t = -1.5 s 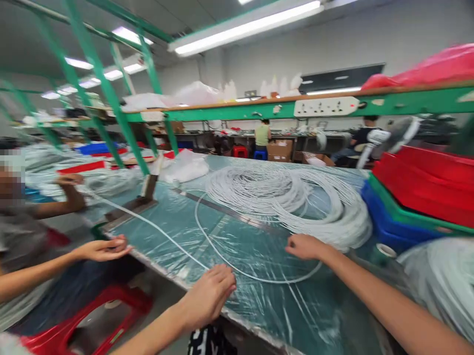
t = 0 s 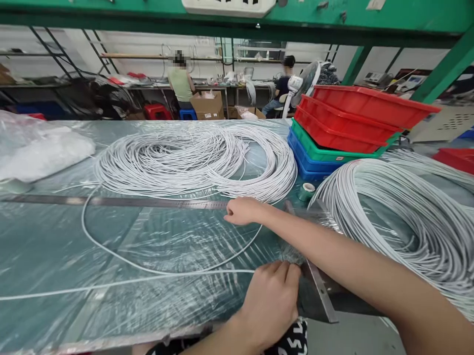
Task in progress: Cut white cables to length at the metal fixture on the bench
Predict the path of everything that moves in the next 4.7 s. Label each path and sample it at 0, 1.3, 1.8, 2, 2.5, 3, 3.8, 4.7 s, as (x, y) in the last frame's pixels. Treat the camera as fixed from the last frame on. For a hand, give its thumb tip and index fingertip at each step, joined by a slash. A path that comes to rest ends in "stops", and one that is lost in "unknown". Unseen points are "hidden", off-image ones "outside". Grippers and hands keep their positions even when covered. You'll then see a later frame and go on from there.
single white cable: (167, 276) (137, 287) (133, 287) (132, 285) (139, 287) (140, 289) (140, 290) (120, 293)
left hand: (281, 285)/(294, 287) (283, 292)/(295, 287) (284, 293)/(296, 286) (283, 292)/(295, 287) (288, 284)/(295, 287) (287, 289)/(292, 292) (290, 288)/(294, 290) (298, 275)/(288, 273)
right hand: (225, 218)/(237, 221) (234, 235)/(246, 235) (234, 235)/(246, 235) (233, 235)/(246, 234) (234, 235)/(246, 233) (235, 236)/(245, 233) (234, 236)/(245, 234) (218, 295)/(231, 296)

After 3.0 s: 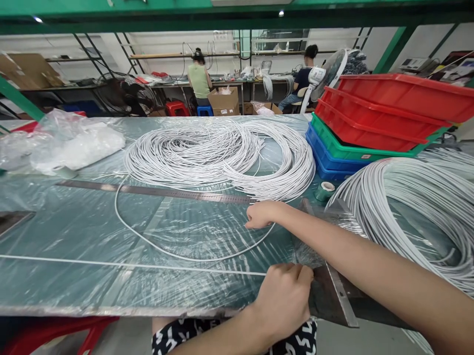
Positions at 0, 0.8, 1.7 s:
single white cable: (163, 267) (163, 268) (146, 269)
left hand: (299, 285)/(305, 289) (303, 285)/(308, 287) (312, 274)/(301, 270)
right hand: (248, 228)/(258, 227) (247, 229)/(258, 228) (232, 282)/(244, 284)

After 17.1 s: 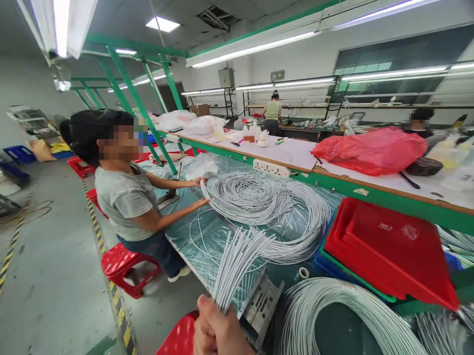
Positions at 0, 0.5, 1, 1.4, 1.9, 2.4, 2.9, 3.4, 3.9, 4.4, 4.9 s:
bundle of white cut cables: (234, 268) (245, 263) (253, 260) (246, 285) (254, 294) (239, 289) (234, 286) (238, 294) (232, 290) (233, 291) (225, 295)

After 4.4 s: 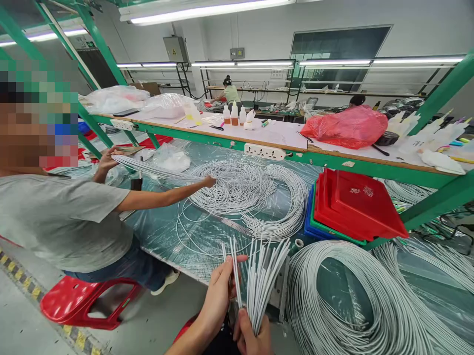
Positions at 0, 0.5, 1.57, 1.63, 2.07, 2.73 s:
bundle of white cut cables: (259, 282) (253, 288) (242, 291) (249, 288) (263, 284) (267, 281)
left hand: (234, 256)/(245, 261) (231, 258)/(238, 271) (231, 264)/(225, 281) (228, 262)/(225, 276) (226, 252)/(231, 266) (237, 255)/(244, 265)

